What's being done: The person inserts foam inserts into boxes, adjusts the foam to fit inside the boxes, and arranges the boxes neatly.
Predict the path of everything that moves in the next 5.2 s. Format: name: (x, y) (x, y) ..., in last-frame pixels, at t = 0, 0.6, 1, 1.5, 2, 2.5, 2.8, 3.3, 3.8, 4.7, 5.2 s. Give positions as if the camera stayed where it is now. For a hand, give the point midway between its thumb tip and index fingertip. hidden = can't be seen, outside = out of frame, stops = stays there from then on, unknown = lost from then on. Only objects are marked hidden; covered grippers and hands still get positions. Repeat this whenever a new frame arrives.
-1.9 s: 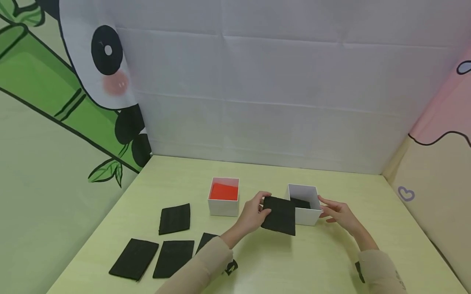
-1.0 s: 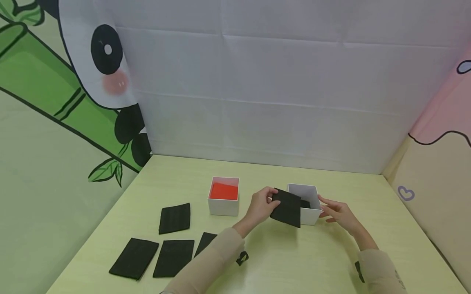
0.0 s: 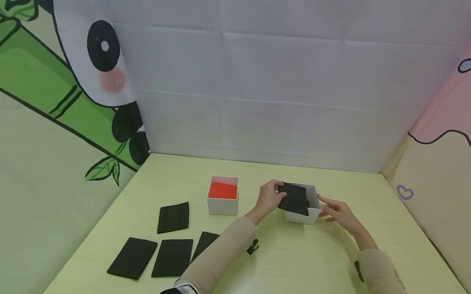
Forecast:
black foam insert: (293, 198) (298, 196) (299, 195) (299, 192) (302, 194) (302, 194) (302, 196) (303, 196) stops
left hand: (278, 189) (283, 187) (284, 186) (285, 184) (288, 187) (288, 190) (287, 193) (293, 196) (293, 204) (308, 211) (307, 210)

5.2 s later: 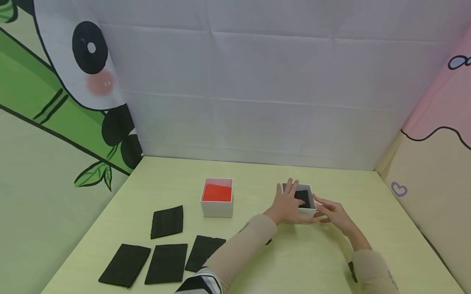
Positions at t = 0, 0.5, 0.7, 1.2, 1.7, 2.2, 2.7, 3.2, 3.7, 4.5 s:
left hand: (303, 210) (303, 206) (303, 207) (304, 205) (304, 201) (299, 204) (296, 203) (292, 207) (286, 212) (275, 219)

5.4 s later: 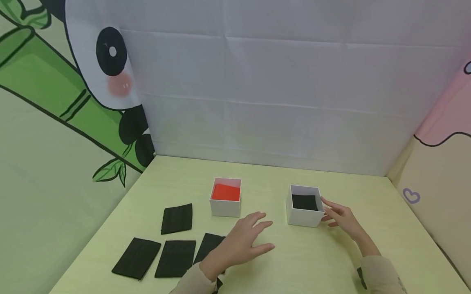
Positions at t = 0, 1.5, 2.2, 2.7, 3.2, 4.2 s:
left hand: (266, 233) (222, 235) (214, 241) (208, 244) (207, 247) (211, 240)

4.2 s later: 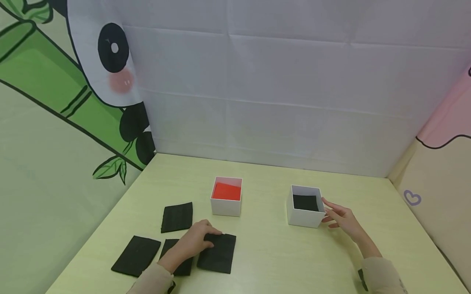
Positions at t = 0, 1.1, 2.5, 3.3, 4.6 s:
black foam insert: (217, 252) (231, 238) (260, 226) (272, 223) (288, 205)
left hand: (211, 240) (226, 226) (253, 213) (264, 209) (275, 193)

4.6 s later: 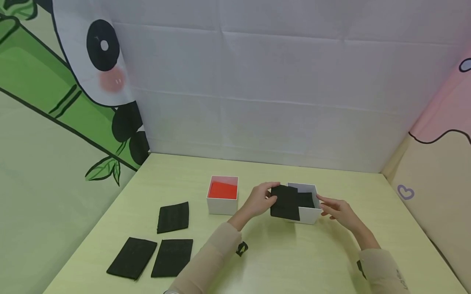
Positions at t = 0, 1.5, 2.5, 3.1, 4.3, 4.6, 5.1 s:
black foam insert: (285, 202) (299, 191) (303, 194) (303, 196) (306, 197) stops
left hand: (271, 190) (286, 181) (289, 189) (289, 194) (304, 198) (305, 200) (305, 206)

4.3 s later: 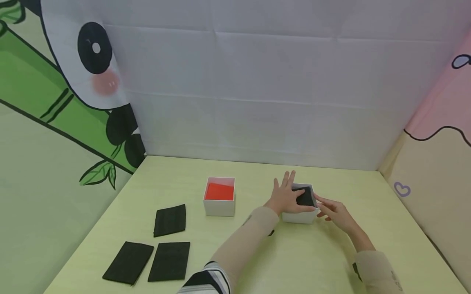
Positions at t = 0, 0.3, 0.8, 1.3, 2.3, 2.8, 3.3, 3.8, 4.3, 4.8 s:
left hand: (301, 198) (302, 199) (302, 206) (300, 211) (290, 212) (288, 212) (287, 212) (286, 212) (289, 206) (291, 205)

